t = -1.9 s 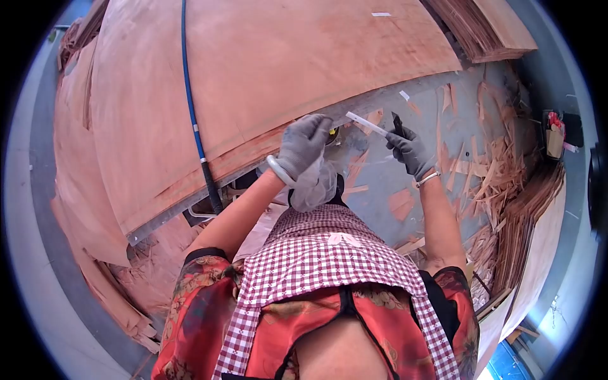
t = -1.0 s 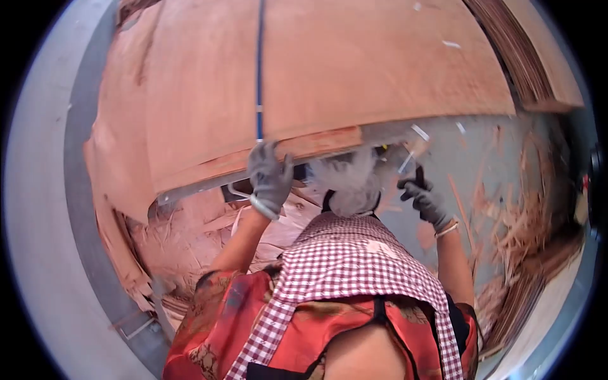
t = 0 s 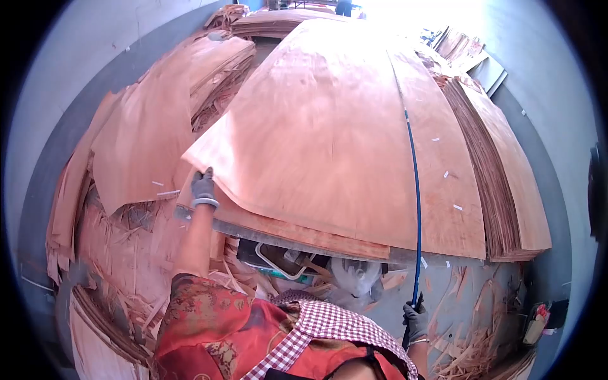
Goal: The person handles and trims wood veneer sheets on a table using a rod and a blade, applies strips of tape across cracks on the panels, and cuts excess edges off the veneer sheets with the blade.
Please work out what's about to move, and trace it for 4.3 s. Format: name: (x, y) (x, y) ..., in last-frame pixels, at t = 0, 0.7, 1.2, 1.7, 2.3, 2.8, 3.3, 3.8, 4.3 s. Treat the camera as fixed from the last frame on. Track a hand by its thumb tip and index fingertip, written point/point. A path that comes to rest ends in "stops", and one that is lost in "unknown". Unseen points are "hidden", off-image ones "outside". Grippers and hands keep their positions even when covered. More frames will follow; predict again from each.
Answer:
blue rod with black handle: (416, 180) (410, 185) (272, 231) (360, 243) (487, 242) (523, 241) (563, 256) (573, 256) (572, 253)
dark trimming blade: (420, 301) hidden hidden hidden (500, 257) (533, 246) (566, 259) (575, 259) (573, 257)
large taped veneer sheet: (337, 142) (363, 146) (372, 150) (411, 173) (439, 158) (467, 165) (525, 187) (542, 196) (539, 206)
left hand: (211, 167)/(210, 173) (322, 225)/(323, 222) (283, 184)/(272, 179) (325, 146)/(334, 126) (423, 205)/(414, 182) (520, 204)/(514, 199) (565, 223)/(563, 220) (567, 231)/(565, 229) (561, 236)/(559, 236)
right hand: (407, 305)/(409, 303) (396, 314)/(401, 320) (350, 336)/(349, 330) (372, 335)/(372, 333) (492, 261)/(487, 249) (532, 248)/(530, 241) (564, 261)/(563, 257) (573, 260)/(573, 256) (571, 258)/(571, 255)

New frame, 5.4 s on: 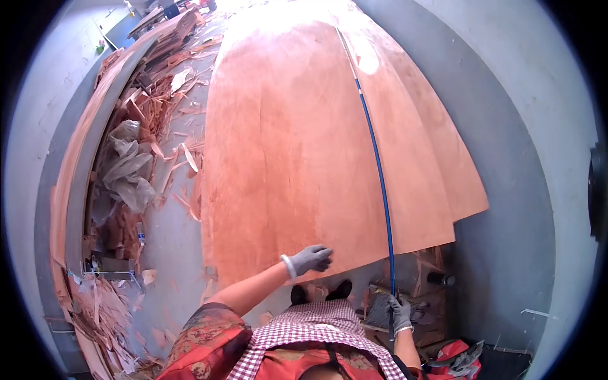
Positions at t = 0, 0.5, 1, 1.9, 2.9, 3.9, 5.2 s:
blue rod with black handle: (378, 161) (395, 168) (390, 159) (367, 277) hidden hidden hidden
dark trimming blade: (400, 299) (412, 246) (476, 228) (349, 242) (453, 232) (423, 217) (419, 219)
large taped veneer sheet: (313, 147) (313, 147) (346, 157) (306, 161) (301, 170) (294, 164) (310, 219)
left hand: (332, 249)/(332, 254) (361, 284)/(362, 285) (411, 273)/(411, 274) (390, 283)/(392, 277) (253, 287)/(257, 289) (237, 260)/(236, 259) (232, 256)/(236, 259)
right hand: (393, 294)/(394, 293) (406, 246)/(402, 245) (470, 222)/(467, 221) (340, 246)/(338, 242) (439, 237)/(444, 235) (412, 219)/(415, 221) (408, 221)/(412, 219)

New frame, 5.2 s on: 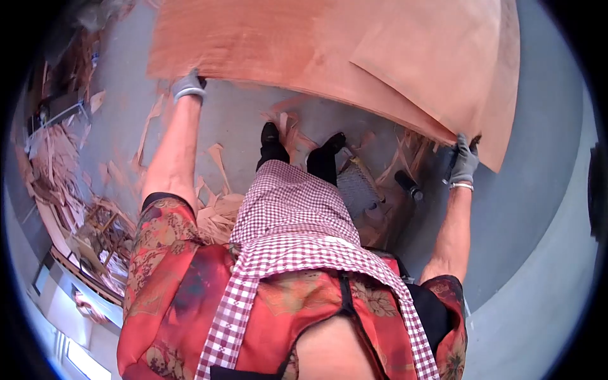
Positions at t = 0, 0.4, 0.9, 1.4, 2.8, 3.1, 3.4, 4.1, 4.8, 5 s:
blue rod with black handle: hidden hidden (451, 139) (492, 129) hidden hidden hidden hidden hidden hidden
dark trimming blade: (474, 142) (469, 144) (448, 166) hidden hidden hidden hidden hidden hidden hidden
large taped veneer sheet: (333, 43) (334, 43) (328, 14) hidden hidden hidden hidden hidden hidden hidden
left hand: (191, 66)/(197, 71) (189, 68)/(186, 75) (262, 66)/(289, 48) (256, 80)/(278, 41) (117, 262)/(120, 256) (68, 250)/(69, 244) (122, 263)/(123, 262) unknown
right hand: (461, 134)/(465, 134) (458, 137)/(463, 134) (436, 156)/(439, 157) (454, 216)/(456, 216) (146, 191)/(146, 177) unknown

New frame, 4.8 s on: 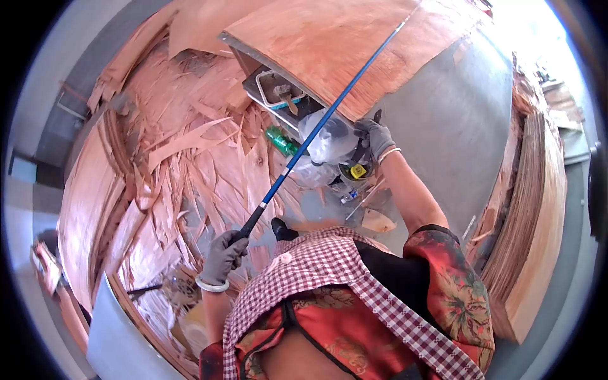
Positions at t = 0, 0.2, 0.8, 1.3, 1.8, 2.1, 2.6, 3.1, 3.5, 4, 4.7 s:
blue rod with black handle: (328, 114) (302, 84) (319, 29) (327, 9) (322, 9) (327, 8) (281, 67) (301, 70) outside (498, 105) (363, 204)
dark trimming blade: (374, 122) (369, 111) (363, 103) (364, 80) (314, 20) (290, 7) (274, 21) (335, 53) outside (501, 50) (418, 172)
large veneer sheet with long split: (356, 43) (356, 43) (328, 27) outside outside outside outside outside outside outside (347, 12)
left hand: (244, 240)/(245, 240) (221, 189)/(222, 193) (260, 85)/(256, 92) (263, 66)/(262, 72) (255, 70)/(253, 73) (251, 75)/(252, 76) (275, 75)/(276, 79) (292, 77)/(290, 88) (232, 31)/(247, 28) (224, 6)/(235, 6) (218, 48)/(220, 51)
right hand: (363, 119)/(360, 120) (354, 109)/(358, 110) (361, 108)/(366, 109) (355, 79)/(360, 85) (305, 23)/(308, 28) (284, 11)/(288, 15) (270, 27)/(273, 30) (321, 47)/(322, 52) outside (485, 54)/(487, 59) (394, 165)/(406, 162)

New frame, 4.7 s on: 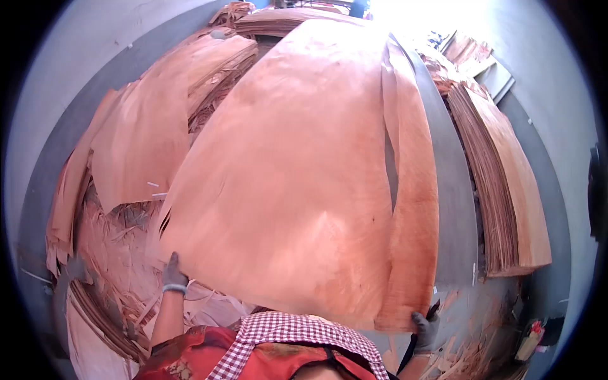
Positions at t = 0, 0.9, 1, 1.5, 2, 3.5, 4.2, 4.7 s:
blue rod with black handle: (409, 353) (443, 297) (437, 317) (427, 306) hidden (445, 204) (374, 174) (376, 182)
dark trimming blade: (433, 310) (458, 249) (456, 274) (445, 263) hidden hidden hidden hidden
large veneer sheet with long split: (309, 180) (298, 153) (294, 156) (286, 159) (285, 167) (303, 171) (278, 148) (280, 151)
left hand: (176, 254)/(178, 251) (223, 212)/(221, 210) (213, 226)/(215, 223) (235, 228)/(237, 228) (154, 207)/(158, 207) (150, 201)/(152, 202) (142, 188)/(143, 187) (155, 210)/(155, 211)
right hand: (415, 316)/(420, 305) (443, 259)/(458, 240) (440, 278)/(460, 259) (435, 262)/(436, 255) (484, 263)/(486, 260) (413, 311)/(419, 305) (354, 279)/(363, 269) (357, 285)/(366, 275)

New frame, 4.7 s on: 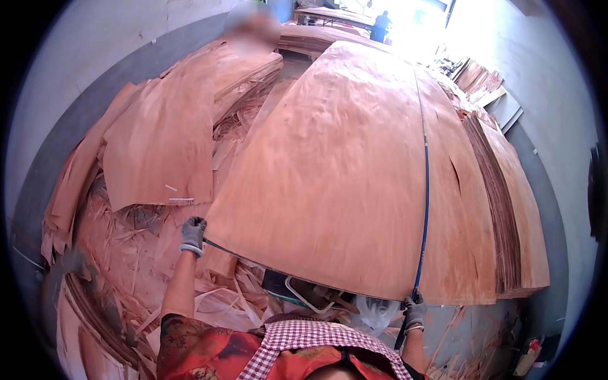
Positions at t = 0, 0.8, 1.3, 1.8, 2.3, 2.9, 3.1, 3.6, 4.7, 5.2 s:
blue rod with black handle: (427, 209) (425, 203) (428, 199) (430, 196) (425, 197) (429, 196) (424, 186) (420, 190) (428, 207) (403, 217)
dark trimming blade: hidden hidden hidden hidden hidden hidden hidden hidden (421, 288) (407, 289)
large veneer sheet with long split: (356, 176) (354, 173) (355, 175) (353, 177) (349, 177) (343, 191) (340, 199) (333, 205) (364, 190) (416, 236)
left hand: (204, 220)/(204, 221) (202, 200)/(203, 202) (195, 192)/(194, 196) (213, 215)/(211, 217) (207, 214)/(205, 216) (218, 218)/(213, 220) (216, 216)/(210, 218) (209, 217)/(202, 218) (201, 228)/(198, 229) (264, 264)/(262, 259)
right hand: (407, 298)/(414, 290) (405, 296)/(410, 288) (412, 291)/(415, 287) (415, 283)/(418, 283) (409, 287)/(413, 284) (418, 282)/(421, 282) (416, 282)/(418, 282) (412, 285)/(414, 285) (410, 287)/(413, 287) (401, 296)/(396, 293)

